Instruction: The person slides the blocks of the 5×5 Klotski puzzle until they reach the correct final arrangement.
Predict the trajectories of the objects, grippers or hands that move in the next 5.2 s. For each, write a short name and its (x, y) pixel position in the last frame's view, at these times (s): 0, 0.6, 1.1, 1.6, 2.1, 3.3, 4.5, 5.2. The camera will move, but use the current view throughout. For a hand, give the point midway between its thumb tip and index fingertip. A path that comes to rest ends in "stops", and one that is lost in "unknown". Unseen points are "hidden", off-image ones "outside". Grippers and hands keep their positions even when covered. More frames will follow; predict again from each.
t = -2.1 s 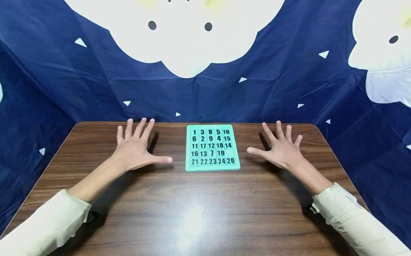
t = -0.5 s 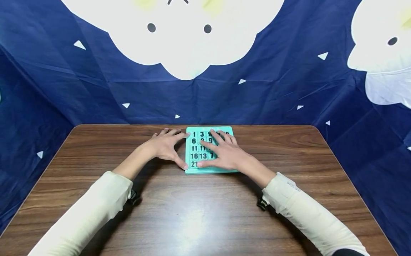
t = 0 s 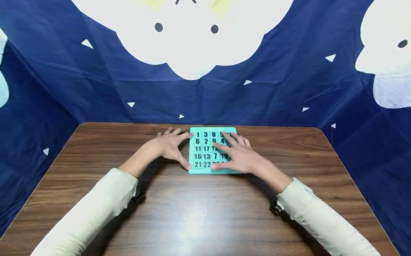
number 11 tile: (198, 149) (198, 149) (198, 149) (198, 149) (198, 149) (198, 149) (198, 150) (199, 158)
number 13 tile: (207, 156) (207, 156) (207, 156) (207, 156) (207, 156) hidden (216, 158) (216, 158)
right hand: (206, 155) (199, 158) (200, 163) (216, 166) (224, 166) unknown

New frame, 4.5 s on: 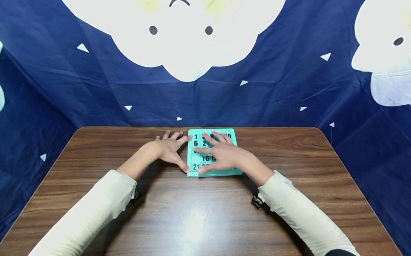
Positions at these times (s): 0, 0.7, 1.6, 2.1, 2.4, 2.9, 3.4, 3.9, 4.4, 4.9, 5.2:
number 2 tile: (204, 143) (204, 143) (204, 143) (204, 143) (205, 143) (204, 137) (204, 136) (204, 136) (204, 136) (212, 136) (212, 136)
right hand: (192, 161) (189, 152) unknown

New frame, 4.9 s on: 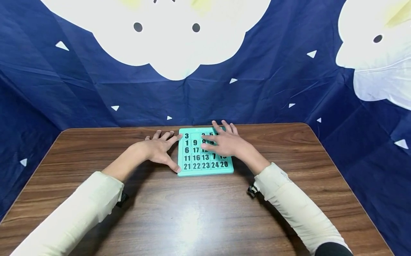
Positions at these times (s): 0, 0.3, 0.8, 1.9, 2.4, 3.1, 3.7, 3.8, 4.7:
number 2 tile: (203, 135) (203, 135) (203, 135) (203, 135) (203, 135) (194, 135) (188, 135) stops
number 3 tile: (187, 136) (187, 135) (195, 135) (195, 135) (195, 141) stops
number 9 tile: (195, 142) (195, 142) (195, 142) (186, 143) stops
right hand: (195, 141) (184, 141) (190, 143) (178, 150) (188, 144) (189, 141) unknown

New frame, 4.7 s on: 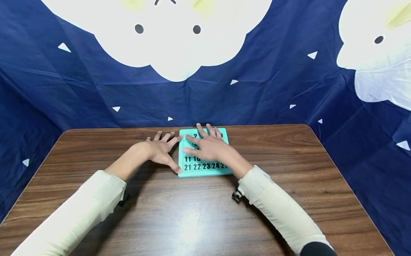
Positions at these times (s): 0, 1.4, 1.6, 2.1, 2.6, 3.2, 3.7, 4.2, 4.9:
number 3 tile: (197, 143) (197, 143) (199, 142) (204, 142) (203, 136) stops
number 9 tile: (189, 143) (189, 143) (189, 143) (189, 143) (196, 143) (204, 143) stops

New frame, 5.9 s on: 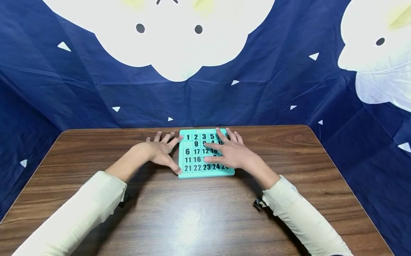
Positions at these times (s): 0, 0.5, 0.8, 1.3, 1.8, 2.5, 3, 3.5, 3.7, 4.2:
number 2 tile: (196, 137) (196, 137) (196, 137) (196, 137) (187, 137) stops
number 3 tile: (204, 137) (204, 137) (204, 137) (204, 137) (201, 136) (195, 137) stops
number 5 tile: (212, 136) hidden hidden hidden hidden (212, 136) (204, 136) (204, 136) (204, 136) (211, 135)
right hand: (199, 152) (184, 146) (180, 145) (187, 144) (188, 142) (202, 143) (200, 145) (203, 150) (196, 145) (202, 145)

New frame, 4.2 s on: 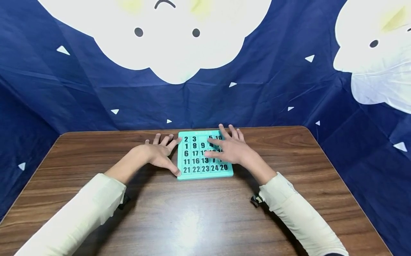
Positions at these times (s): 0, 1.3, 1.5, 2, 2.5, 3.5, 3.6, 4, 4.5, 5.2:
number 5 tile: (210, 137) (210, 137) (211, 141) (211, 145) (211, 145) (212, 145) (211, 145) (203, 145) stops
number 9 tile: (203, 145) (202, 138) (202, 139) (206, 138) (210, 138) (210, 138) (210, 138) (211, 138) (211, 145) hidden
right hand: (201, 147) (196, 146) (202, 146) (197, 145) (194, 149) (202, 149) (203, 151) (200, 144) (198, 146) (189, 145)

